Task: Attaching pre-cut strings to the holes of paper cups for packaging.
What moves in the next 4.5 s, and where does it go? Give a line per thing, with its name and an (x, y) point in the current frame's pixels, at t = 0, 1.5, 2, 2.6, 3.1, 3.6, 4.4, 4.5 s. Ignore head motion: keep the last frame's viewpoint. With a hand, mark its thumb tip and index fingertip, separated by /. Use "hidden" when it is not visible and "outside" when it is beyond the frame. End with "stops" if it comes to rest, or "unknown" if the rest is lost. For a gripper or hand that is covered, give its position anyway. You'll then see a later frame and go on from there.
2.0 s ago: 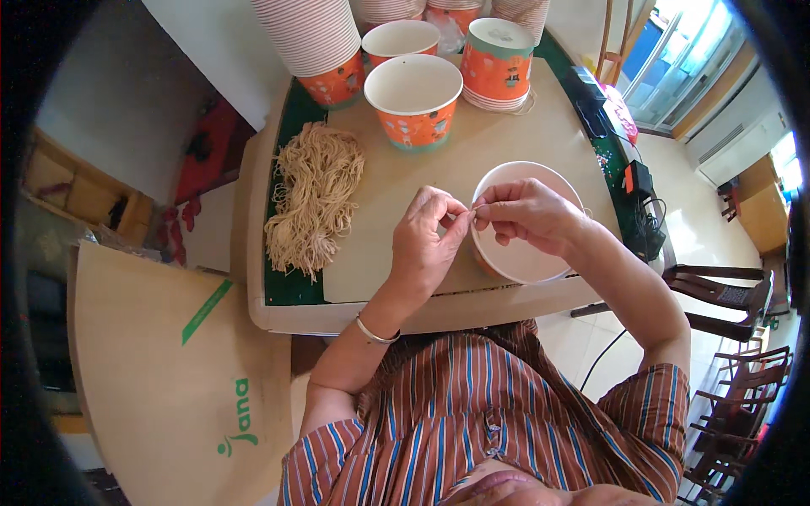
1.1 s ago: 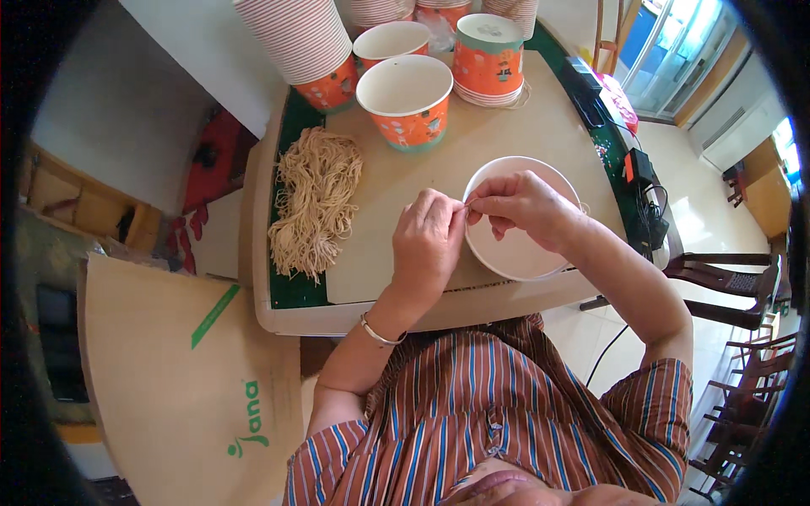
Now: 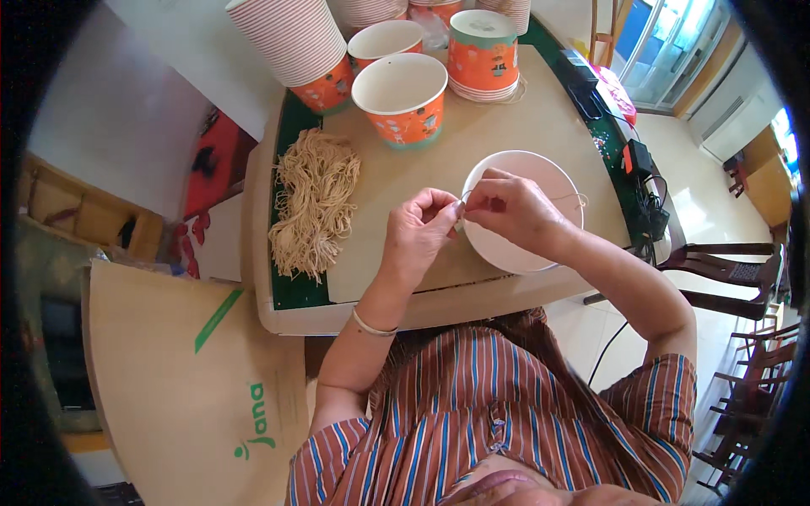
right hand: (470, 218)/(475, 210) (476, 208)/(473, 201) (471, 208)/(469, 197) (477, 207)/(472, 190) (492, 214)/(497, 209) (472, 206)/(471, 211) stops

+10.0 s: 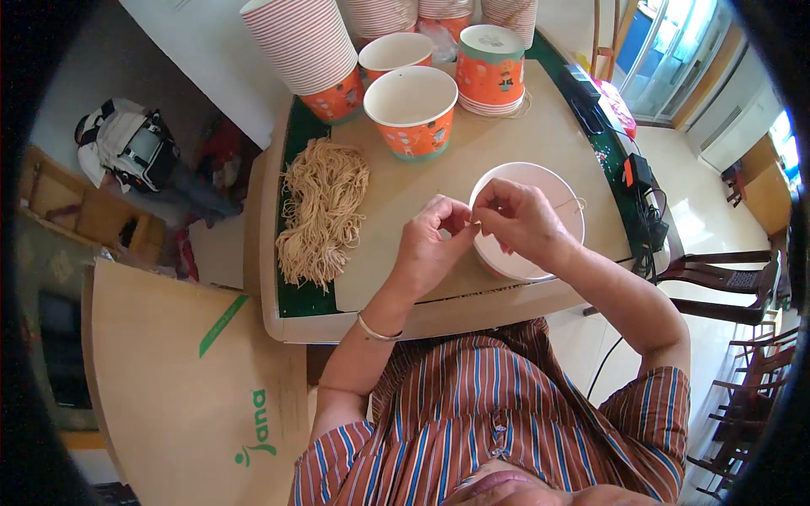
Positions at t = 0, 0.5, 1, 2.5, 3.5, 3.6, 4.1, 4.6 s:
right hand: (479, 216)/(479, 217) (481, 223)/(476, 202) (479, 221)/(481, 213) (478, 222)/(481, 219) (488, 230)/(483, 208) (487, 228)/(485, 210) stops

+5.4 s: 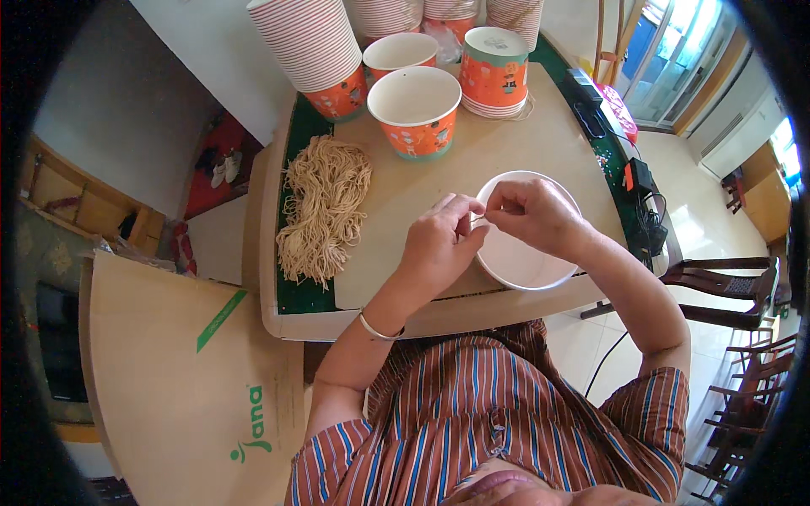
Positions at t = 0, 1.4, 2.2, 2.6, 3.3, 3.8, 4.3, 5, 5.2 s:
left hand: (483, 228)/(478, 214) (462, 226)/(470, 213) (470, 230)/(469, 222) (466, 223)/(464, 211) (483, 234)/(472, 227) (469, 230)/(475, 219) (477, 232)/(474, 226) (480, 230)/(488, 230) (481, 230)/(488, 229)
right hand: (490, 218)/(497, 219) (502, 203)/(517, 197) (494, 199)/(509, 196) (496, 205)/(508, 200) (496, 199)/(510, 196) (497, 201)/(512, 197) (499, 204)/(513, 201) (494, 215)/(505, 209) (499, 208)/(512, 203)

